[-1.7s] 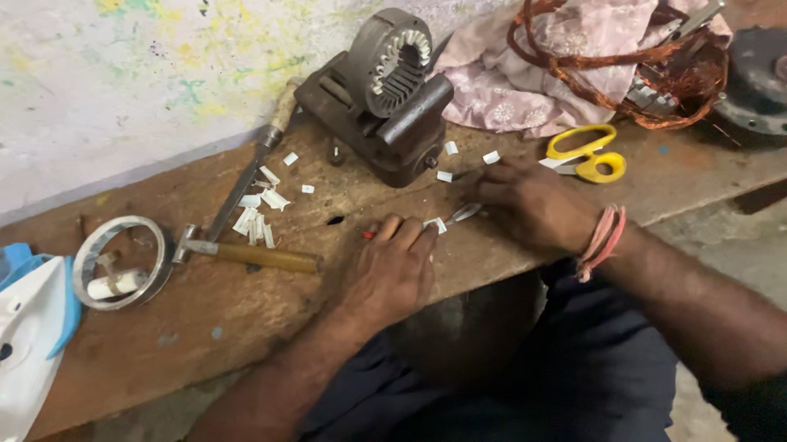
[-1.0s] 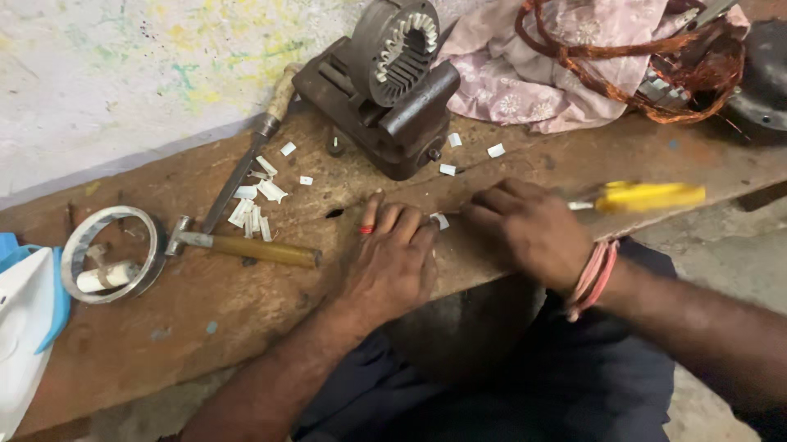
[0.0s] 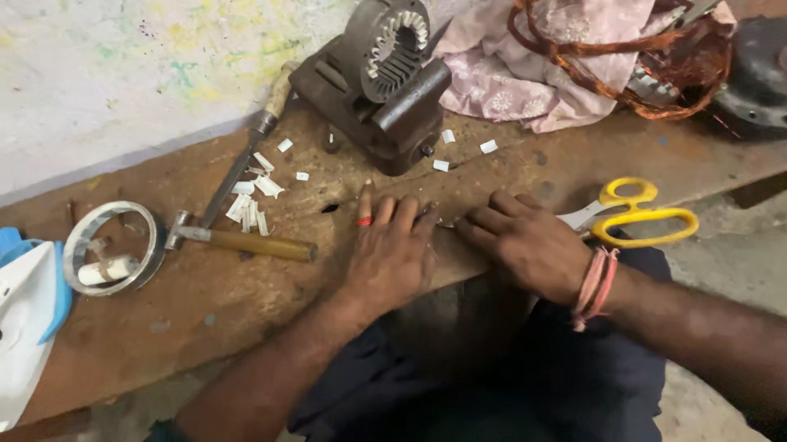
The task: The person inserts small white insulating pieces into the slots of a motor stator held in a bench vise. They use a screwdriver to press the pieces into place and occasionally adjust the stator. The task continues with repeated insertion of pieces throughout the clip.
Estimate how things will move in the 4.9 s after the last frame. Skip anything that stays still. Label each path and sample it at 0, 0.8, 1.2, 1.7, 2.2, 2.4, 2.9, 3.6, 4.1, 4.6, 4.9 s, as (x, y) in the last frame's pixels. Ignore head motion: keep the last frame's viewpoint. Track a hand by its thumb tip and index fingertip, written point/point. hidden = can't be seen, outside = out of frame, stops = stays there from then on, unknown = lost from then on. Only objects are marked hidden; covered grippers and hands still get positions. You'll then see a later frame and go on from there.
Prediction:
yellow-handled scissors: (584, 215) (594, 191) (593, 182) (577, 176) (588, 180) (585, 192) (577, 203) (584, 209) (584, 189) (567, 165) (565, 154)
small white insulating paper piece: (429, 216) (452, 207) (450, 210) (452, 210) (452, 211) (444, 211) (448, 209) (455, 207) (448, 206) (431, 276) (414, 238)
left hand: (431, 247)/(435, 206) (467, 269)/(447, 219) (471, 273)/(451, 229) (474, 276)/(453, 236) (478, 272)/(458, 236) (481, 272)/(460, 236) (426, 247)/(437, 190) (429, 241)/(440, 200) (432, 245)/(436, 203) (424, 313)/(429, 290) (404, 249)/(404, 236)
right hand: (495, 260)/(461, 221) (490, 218)/(472, 197) (479, 213)/(475, 197) (472, 207)/(449, 191) (469, 198)/(456, 178) (469, 256)/(447, 204) (475, 233)/(454, 209) (481, 250)/(461, 221) (493, 243)/(463, 217) (478, 220)/(464, 202) (455, 234)/(442, 193)

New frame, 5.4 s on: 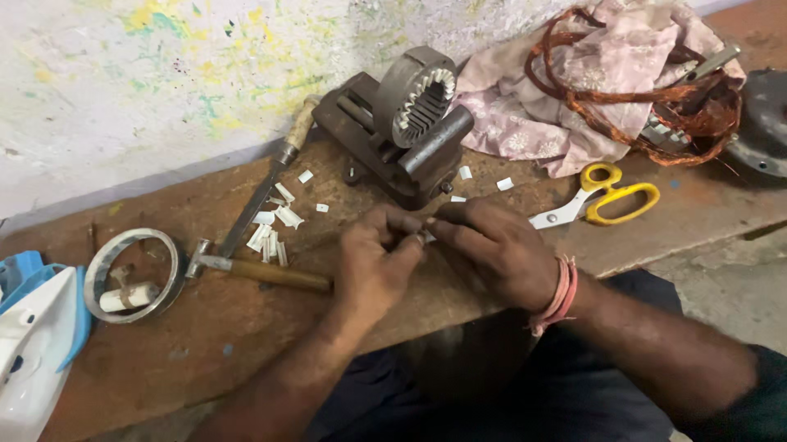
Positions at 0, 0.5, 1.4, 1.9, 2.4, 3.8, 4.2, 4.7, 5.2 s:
small white insulating paper piece: (427, 236) (435, 165) (458, 110) (453, 112) (448, 116) (458, 110) (455, 106) stops
left hand: (418, 239)/(417, 229) (397, 186)/(396, 175) (407, 92)/(432, 85) (403, 98)/(428, 80) (408, 94)/(432, 79) (402, 100)/(427, 82) (395, 92)/(421, 87) (393, 93)/(420, 86) (400, 93)/(421, 93)
right hand: (444, 252)/(431, 224) (477, 217)/(473, 208) (459, 119)/(464, 105) (464, 117)/(465, 112) (459, 125)/(454, 110) (474, 104)/(497, 102) (469, 105)/(489, 112) (459, 105)/(479, 113) (454, 111)/(474, 111)

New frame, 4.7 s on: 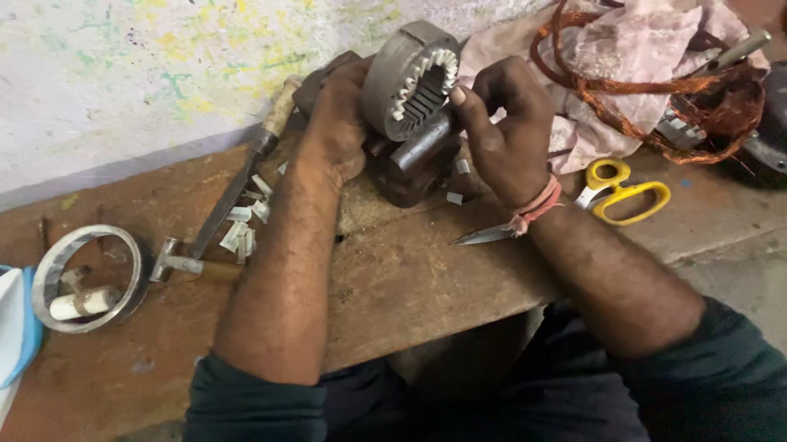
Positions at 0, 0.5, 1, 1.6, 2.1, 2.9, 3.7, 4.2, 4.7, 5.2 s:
left hand: (380, 73)/(411, 66) (388, 73)/(413, 74) (390, 73)/(416, 73) (392, 76)/(415, 61) (380, 66)/(412, 65) (401, 60)/(424, 60) (407, 63)/(423, 59) (405, 67)/(422, 53) (384, 58)/(412, 52) (393, 69)/(411, 49)
right hand: (457, 90)/(480, 100) (450, 96)/(473, 98) (460, 91)/(476, 96) (464, 92)/(476, 97) (453, 90)/(466, 98) (451, 93)/(467, 96) (455, 86)/(466, 91) (462, 90)/(471, 91) (464, 108)/(467, 99) (461, 107)/(462, 92)

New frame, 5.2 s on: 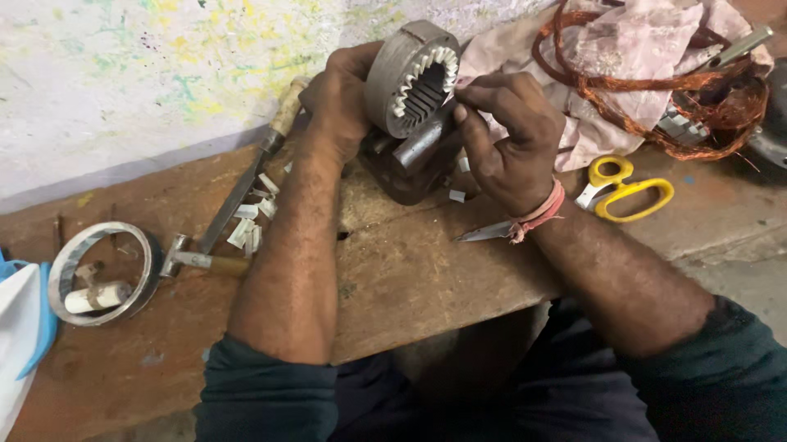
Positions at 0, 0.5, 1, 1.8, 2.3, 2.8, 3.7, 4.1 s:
left hand: (396, 72)/(414, 53) (390, 62)/(413, 57) (388, 67)/(410, 54) (391, 71)/(412, 53) outside/(265, 2) outside (457, 341)/(478, 334) (252, 234)/(271, 212)
right hand: (462, 109)/(463, 94) (460, 110)/(461, 93) (458, 107)/(462, 91) (455, 87)/(466, 99) (479, 88)/(473, 100) (474, 94)/(471, 114) (470, 94)/(468, 112) (467, 96)/(465, 115)

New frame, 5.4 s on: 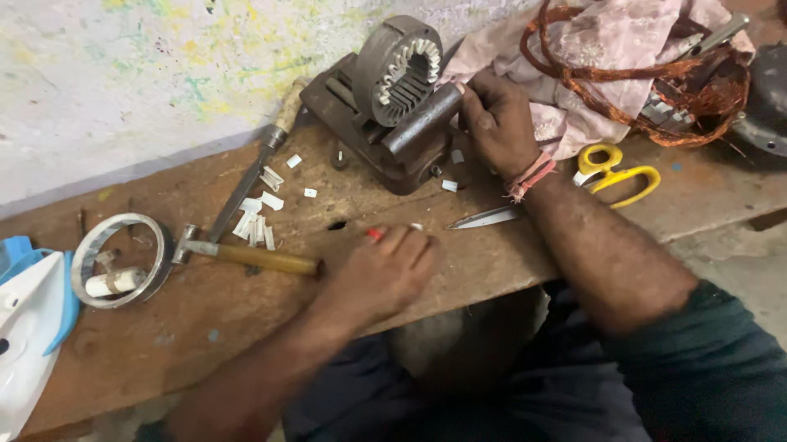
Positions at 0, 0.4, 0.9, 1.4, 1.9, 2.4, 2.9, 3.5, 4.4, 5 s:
yellow-handled scissors: (578, 182) (578, 182) (578, 182) (578, 182) (571, 184) (568, 184) (579, 256) (591, 262) (580, 195) (580, 198)
small white insulating paper piece: (416, 227) (424, 228) (429, 228) (435, 229) (431, 227) (431, 226) (430, 226) (427, 226) (454, 229) (453, 230)
left hand: (419, 269)/(426, 247) (419, 250)/(426, 230) (422, 243)/(428, 231) (436, 242)/(428, 231) (436, 259)/(429, 235) (434, 264)/(433, 239) (436, 265)/(431, 225) (434, 264)/(438, 219) (481, 289)/(458, 233) (481, 290)/(454, 235)
right hand: (463, 88)/(465, 107) (461, 90)/(468, 109) (459, 90)/(465, 108) (483, 163)/(494, 154) (501, 235)/(489, 212) (496, 225)/(471, 200) (484, 257)/(461, 218) (490, 275)/(466, 235) (471, 224)/(455, 209) (471, 228)/(455, 204)

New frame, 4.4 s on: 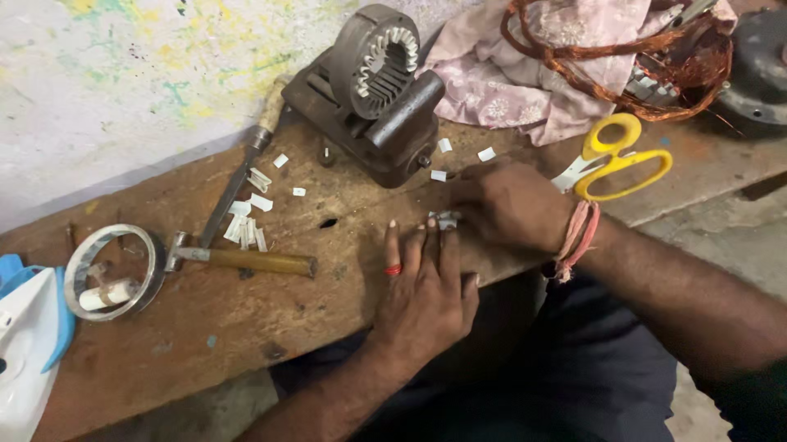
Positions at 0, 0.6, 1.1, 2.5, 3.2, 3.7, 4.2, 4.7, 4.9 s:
yellow-handled scissors: (568, 178) (569, 181) (568, 165) (558, 156) stops
small white insulating paper piece: (445, 221) (444, 223) (441, 222) (428, 223) (432, 218) (436, 64) (421, 89) (417, 82) (412, 84)
left hand: (477, 280)/(449, 225) (476, 280)/(446, 227) (473, 277)/(445, 237) (419, 236)/(413, 220) (417, 222)/(409, 210) (298, 77)/(294, 69) (370, 62)/(394, 60) (365, 60)/(393, 63) (374, 63)/(398, 56)
right hand: (462, 215)/(446, 201) (463, 219)/(445, 196) (463, 203)/(449, 180) (442, 214)/(440, 209) (439, 235)/(430, 209) (432, 81)/(449, 62) (421, 101)/(429, 81) (425, 88)/(432, 88) (421, 92)/(425, 87)

